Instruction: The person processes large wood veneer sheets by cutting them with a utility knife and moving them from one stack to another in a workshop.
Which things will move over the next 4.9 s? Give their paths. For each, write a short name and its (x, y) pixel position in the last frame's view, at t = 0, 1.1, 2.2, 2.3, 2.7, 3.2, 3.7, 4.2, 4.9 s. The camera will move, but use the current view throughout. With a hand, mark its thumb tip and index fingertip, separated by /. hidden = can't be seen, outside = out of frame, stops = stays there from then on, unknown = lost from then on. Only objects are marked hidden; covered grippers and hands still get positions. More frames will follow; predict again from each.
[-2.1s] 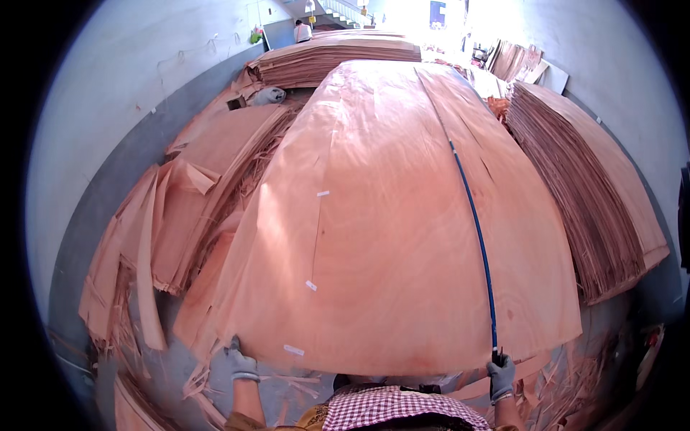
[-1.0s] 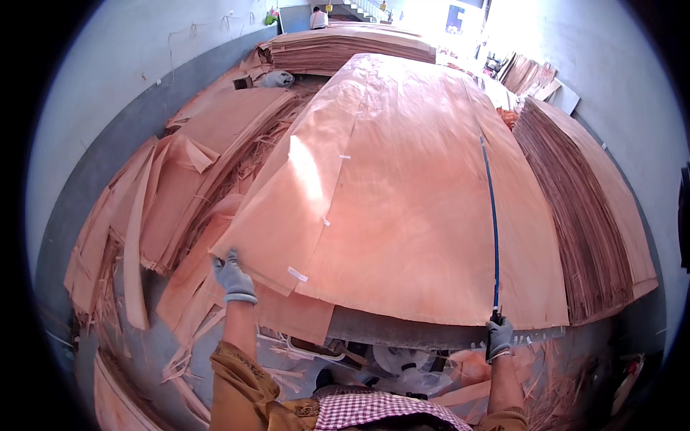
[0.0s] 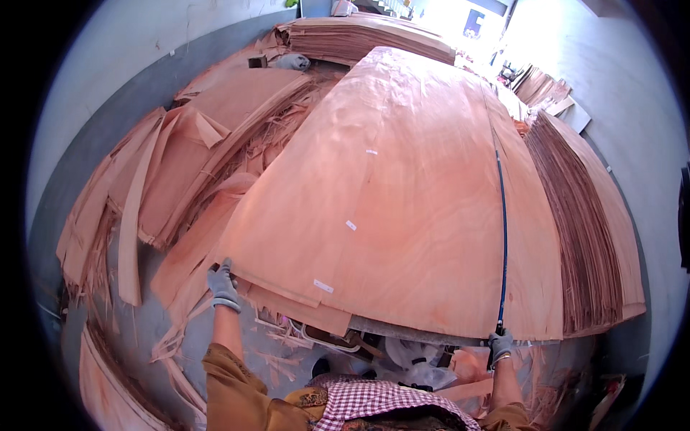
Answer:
large veneer sheet with white tape tabs: (404, 194) (388, 220) (410, 187) (409, 187) (437, 219) (450, 206) stops
long blue pole: (503, 199) (506, 190) (509, 200) (504, 210) (502, 237) (443, 187) stops
black utility knife: (503, 332) hidden hidden hidden hidden (460, 396) outside (555, 362) (566, 328)
left hand: (226, 261)/(220, 262) (230, 256)/(224, 256) (221, 260)/(223, 255) (219, 260)/(219, 257) (220, 257)/(218, 242) (413, 332)/(416, 320) (480, 333)/(485, 311) (467, 340)/(473, 315) (539, 327)/(531, 312)
right hand: (491, 334)/(494, 335) (503, 327)/(505, 325) (498, 336)/(501, 336) (493, 335)/(496, 333) (486, 343)/(492, 342) (457, 402)/(457, 398) outside (551, 368)/(547, 367) (567, 337)/(563, 337)

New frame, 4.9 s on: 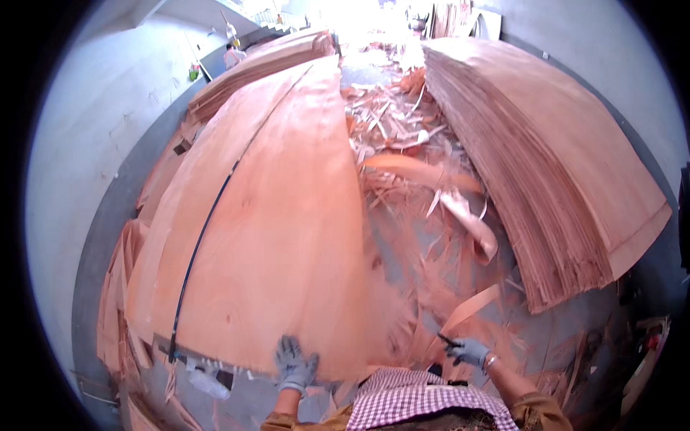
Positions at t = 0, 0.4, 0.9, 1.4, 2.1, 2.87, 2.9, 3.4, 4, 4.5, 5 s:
black utility knife: (447, 340) (442, 297) (395, 217) (327, 214) (316, 358) (323, 373) (324, 373) (324, 297) (325, 252) (318, 244) (316, 262)
long narrow veneer strip: hidden hidden hidden hidden (346, 300) (347, 310) (348, 309) (347, 284) (349, 233) (340, 197) (340, 197)
left hand: (316, 358)/(290, 339) (316, 364)/(288, 344) (318, 361)/(291, 343) (377, 358)/(367, 368) (337, 378)/(342, 389) (336, 379)/(337, 381) (336, 379)/(337, 381) (341, 383)/(345, 388) (363, 274)/(360, 273) (391, 233)/(384, 232) (470, 200)/(468, 196)
right hand: (448, 357)/(445, 354) (446, 308)/(444, 311) (401, 224)/(399, 230) (335, 207)/(333, 212) (319, 346)/(321, 336) (325, 359)/(320, 353) (325, 359)/(321, 353) (329, 284)/(324, 278) (329, 238)/(325, 237) (320, 232)/(317, 233) (318, 250)/(314, 252)

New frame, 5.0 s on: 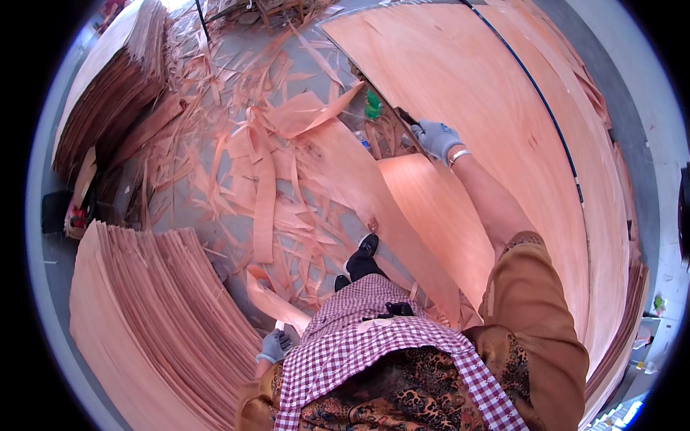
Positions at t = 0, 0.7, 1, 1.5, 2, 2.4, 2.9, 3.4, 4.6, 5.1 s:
black utility knife: (408, 117) (402, 118) (428, 148) (473, 212) (487, 256) (499, 299) (506, 295) (502, 284) (516, 351) (515, 329)
long narrow veneer strip: (442, 215) (442, 215) (442, 215) (442, 215) (442, 215) (442, 215) (442, 215) (442, 215) (479, 318) (502, 341)
left hand: (279, 329)/(283, 334) (286, 323)/(290, 324) (286, 322)/(290, 323) (283, 330)/(285, 333) (308, 339)/(309, 341) (395, 334)/(399, 326) (459, 322)/(463, 321) (409, 348)/(415, 344) (493, 340)/(495, 334) (508, 368)/(509, 365)
right hand: (415, 129)/(421, 134) (411, 130)/(417, 132) (433, 161)/(441, 163) (477, 224)/(482, 234) (491, 270)/(495, 271) (501, 313)/(505, 312) (509, 309)/(511, 307) (505, 296)/(507, 293) (517, 359)/(519, 356) (520, 337)/(516, 330)

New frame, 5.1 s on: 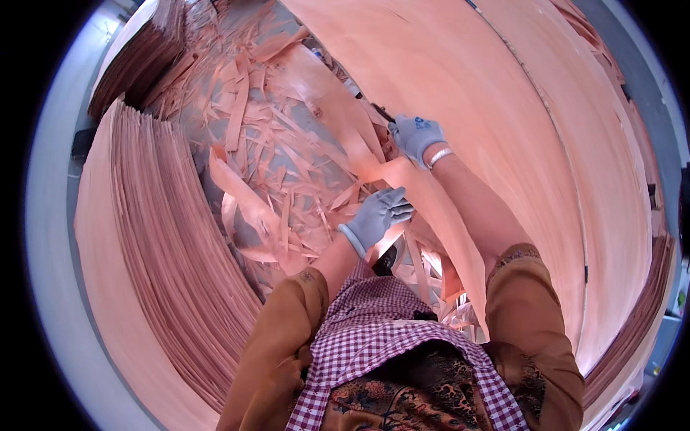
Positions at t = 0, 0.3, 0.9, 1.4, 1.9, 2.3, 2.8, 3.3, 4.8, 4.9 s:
black utility knife: (385, 114) (383, 112) (458, 224) (468, 244) (485, 276) (461, 237) (484, 276) (498, 309) (520, 400) (523, 407)
long narrow veneer strip: (415, 183) (419, 182) (424, 171) (436, 197) (434, 227) (445, 234) (445, 246) (463, 259) (450, 268) (448, 262)
left hand: (397, 190)/(405, 194) (402, 194)/(411, 197) (407, 179)/(412, 181) (450, 225)/(443, 228) (446, 275)/(455, 274) (455, 289)/(460, 285) (466, 280)/(470, 283) (487, 300)/(484, 292) (490, 326)/(490, 312) (489, 323)/(489, 309)
right hand: (398, 128)/(402, 129) (396, 130)/(401, 130) (459, 241)/(470, 245) (470, 264)/(477, 263) (489, 292)/(492, 289) (470, 257)/(473, 250) (487, 293)/(494, 291) (499, 326)/(503, 324) (520, 410)/(521, 407) (524, 415)/(524, 413)

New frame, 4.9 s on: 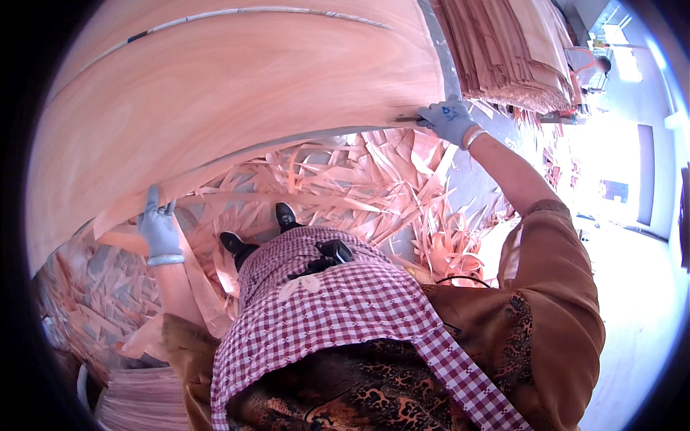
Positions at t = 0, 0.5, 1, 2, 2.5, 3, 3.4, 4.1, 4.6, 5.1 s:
black utility knife: (410, 120) (405, 125) (400, 125) (180, 178) (109, 117) (43, 216) (48, 277) hidden hidden hidden
long narrow veneer strip: (140, 203) (134, 209) (129, 210) (140, 323) (134, 337) (120, 331) hidden hidden hidden hidden
left hand: (151, 191)/(146, 185) (148, 193)/(144, 187) (148, 196)/(142, 189) (304, 369)/(308, 369) (301, 379)/(304, 375) (221, 374)/(226, 372) (119, 370)/(118, 366) (98, 376)/(100, 372) unknown
right hand: (428, 122)/(427, 120) (419, 129)/(421, 127) (424, 129)/(418, 125) (190, 173)/(185, 170) (110, 129)/(128, 112) (46, 225)/(50, 224) (52, 283)/(53, 283) unknown

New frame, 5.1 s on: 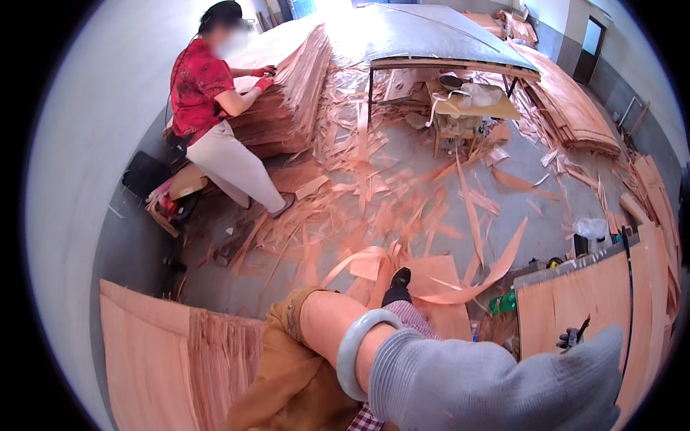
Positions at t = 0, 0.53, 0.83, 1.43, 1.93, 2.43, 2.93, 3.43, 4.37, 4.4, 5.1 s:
large veneer sheet with white tape tabs: (598, 296) (598, 296) (598, 296) (598, 296) (598, 296) (598, 296) (598, 296) (551, 427) (564, 399) (563, 394) (557, 412)
long blue pole: (632, 296) (632, 296) (632, 296) (632, 296) (632, 296) (659, 263) (623, 317) (625, 328) (650, 271) (643, 261) (625, 240)
black utility knife: (583, 326) (578, 334) (574, 338) (567, 346) (617, 248) (637, 250) (599, 276) (591, 241) (600, 201) stops
left hand: outside (480, 117)/(481, 104) (518, 91)/(528, 87) (541, 133)/(543, 134) (575, 130)/(577, 131) (607, 156)/(608, 162) (646, 215)/(644, 217) (654, 249)/(653, 250) (658, 243)/(656, 252) (660, 250)/(658, 259) (674, 267)/(674, 272)
right hand: (575, 332)/(570, 334) (573, 338)/(568, 342) (558, 363)/(556, 368) (565, 338)/(560, 342) (610, 239)/(613, 241) (635, 244)/(638, 251) (601, 273)/(599, 280) (592, 236)/(588, 241) (602, 200)/(601, 203) (603, 199)/(602, 203) (606, 195)/(603, 204)

